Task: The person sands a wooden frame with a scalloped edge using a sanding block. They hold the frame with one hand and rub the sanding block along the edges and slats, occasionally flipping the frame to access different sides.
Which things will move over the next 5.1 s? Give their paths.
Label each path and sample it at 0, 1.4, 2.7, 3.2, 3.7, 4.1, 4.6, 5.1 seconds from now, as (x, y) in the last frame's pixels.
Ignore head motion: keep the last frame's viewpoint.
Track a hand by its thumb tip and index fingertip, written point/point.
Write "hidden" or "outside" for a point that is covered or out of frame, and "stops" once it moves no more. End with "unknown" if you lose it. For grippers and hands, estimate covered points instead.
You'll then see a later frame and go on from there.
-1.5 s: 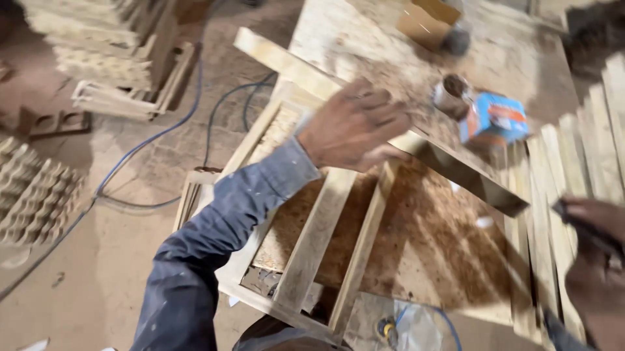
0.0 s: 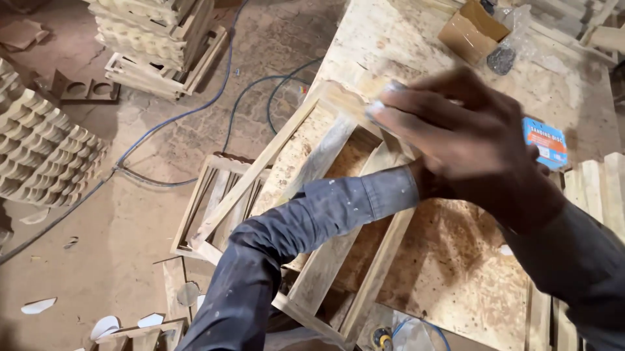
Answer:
wooden frame with scalloped edge and grooved slats: (376, 127) (402, 166) (353, 171) (353, 183) (348, 184) (343, 186) (349, 179) (350, 184)
dark sanding block: (383, 102) (594, 146) (438, 255) (398, 271) (396, 279) (407, 297) (377, 270) (362, 252)
left hand: (488, 188)/(506, 169) (407, 220)/(420, 198) (293, 235)/(287, 248) (272, 183)/(262, 162) (263, 181)/(258, 159) (260, 185)/(256, 163) (265, 194)/(262, 168) (274, 194)/(265, 171)
right hand: (383, 122)/(378, 110) (612, 182)/(601, 172) (431, 257)/(430, 245) (405, 282)/(397, 268) (404, 274)/(396, 262) (412, 302)/(399, 286) (381, 275)/(372, 255) (366, 258)/(356, 244)

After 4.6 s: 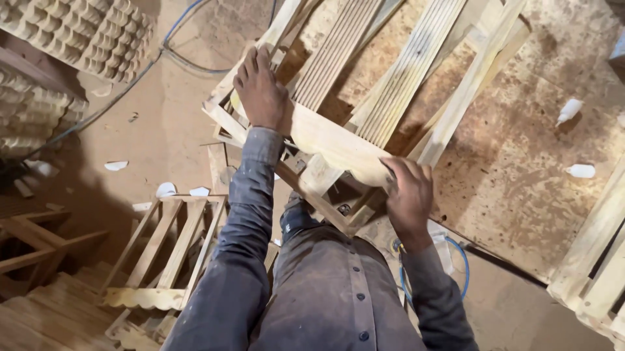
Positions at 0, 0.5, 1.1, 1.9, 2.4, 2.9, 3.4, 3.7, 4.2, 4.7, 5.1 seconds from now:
wooden frame with scalloped edge and grooved slats: (376, 63) (371, 66) (367, 62) (365, 62) (381, 70) (377, 64) (375, 66) (374, 62) (370, 61) (369, 38) (378, 31)
dark sanding block: (389, 175) (378, 155) (357, 165) (361, 158) (337, 143) (330, 129) (306, 136) (313, 127) (352, 141) (453, 120) (527, 12)
left hand: (272, 81)/(264, 46) (281, 81)/(268, 51) (285, 91)/(274, 50) (282, 93)/(270, 50) (281, 90)/(276, 58) (280, 93)/(273, 64) (282, 91)/(274, 65) (278, 89)/(277, 65) (286, 93)/(278, 66) (334, 97)/(316, 48) (332, 87)/(305, 41)
right hand: (392, 181)/(385, 159) (381, 162)/(371, 145) (361, 161)/(362, 154) (370, 157)/(365, 149) (334, 139)/(330, 124) (328, 126)/(327, 117) (307, 133)/(307, 126) (314, 128)/(309, 121) (352, 145)/(349, 137) (450, 121)/(445, 115) (530, 8)/(518, 14)

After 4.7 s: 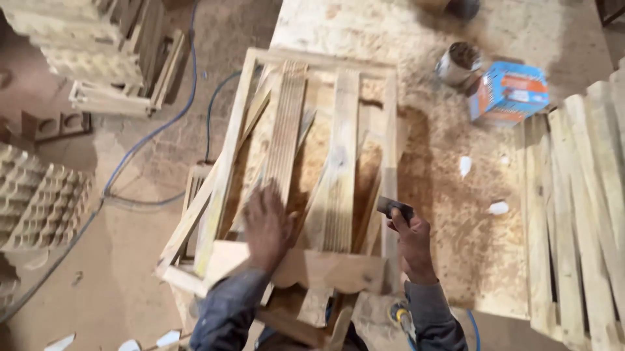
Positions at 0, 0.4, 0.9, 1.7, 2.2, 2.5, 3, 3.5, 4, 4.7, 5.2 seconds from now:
wooden frame with scalloped edge and grooved slats: (312, 171) (316, 161) (318, 161) (314, 156) (318, 162) (319, 159) (314, 152) (312, 160) (342, 171) stops
dark sanding block: (394, 208) (409, 123) (374, 149) (406, 113) (499, 82) (512, 111) (454, 114) (435, 93) (498, 147) (478, 197) (473, 218)
clear bubble wrap bag with dark contents: (466, 8) (466, 8) (466, 8) (466, 8) (466, 8) (466, 8) (466, 8) (442, 99) (423, 161) (453, 218) (443, 212)
left hand: (296, 215)/(271, 184) (292, 208)/(260, 181) (300, 185)/(258, 168) (294, 177)/(264, 162) (296, 180)/(263, 165) (295, 178)/(263, 165) (293, 176)/(262, 163) (294, 181)/(266, 169) (400, 183)/(386, 163) (434, 240)/(434, 214) (427, 227)/(425, 204)
right hand: (393, 209)/(387, 204) (410, 121)/(404, 124) (376, 153)/(373, 146) (411, 112)/(396, 119) (505, 86)/(500, 80) (514, 118)/(511, 106) (453, 115)/(464, 100) (432, 96)/(433, 92) (499, 162)/(495, 146) (482, 202)/(478, 200) (473, 220)/(467, 214)

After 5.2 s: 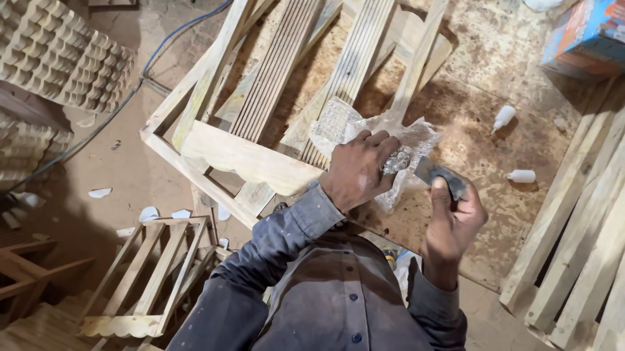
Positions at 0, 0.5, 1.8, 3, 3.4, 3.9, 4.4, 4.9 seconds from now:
wooden frame with scalloped edge and grooved slats: (312, 78) (312, 78) (337, 98) (266, 95) (279, 93) (304, 96) (316, 103) (311, 112)
dark sanding block: (441, 177) (438, 177) (395, 196) (245, 150) (247, 158) (224, 166) (225, 169) (301, 198)
clear bubble wrap bag with dark contents: (391, 154) (396, 155) (511, 94) stops
left hand: (388, 174)/(394, 147) (394, 172)/(393, 149) (268, 58)/(252, 38) (226, 108)/(222, 93) (232, 108)/(232, 95) (247, 104)/(251, 91) (251, 109)/(254, 95) (262, 124)/(239, 88)
right hand: (439, 180)/(438, 172) (433, 176)/(432, 167) (399, 202)/(397, 189) (246, 145)/(242, 134) (246, 155)/(242, 148) (232, 173)/(216, 159) (226, 171)/(214, 162) (293, 202)/(291, 190)

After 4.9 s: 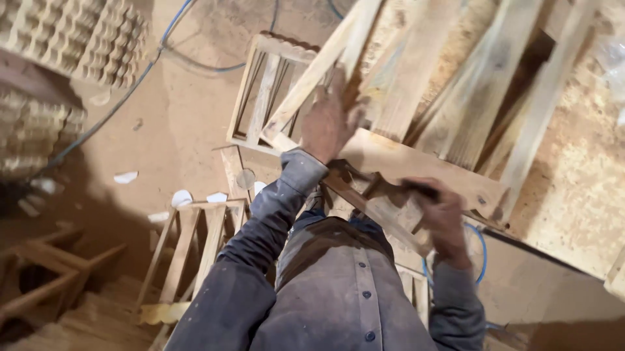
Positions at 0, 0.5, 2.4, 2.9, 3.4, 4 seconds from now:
wooden frame with scalloped edge and grooved slats: (449, 93) (451, 61) outside outside hidden hidden
wooden frame with scalloped edge and flat slats: (425, 117) (425, 117) (425, 117) (425, 117) (457, 49) (440, 86)
dark sanding block: (420, 188) (570, 188) hidden hidden hidden hidden
left hand: (358, 108)/(334, 68) (331, 58)/(312, 37) outside outside (407, 31)/outside (351, 43)/(336, 28)
right hand: (410, 194)/(406, 181) (575, 194)/(569, 164) unknown

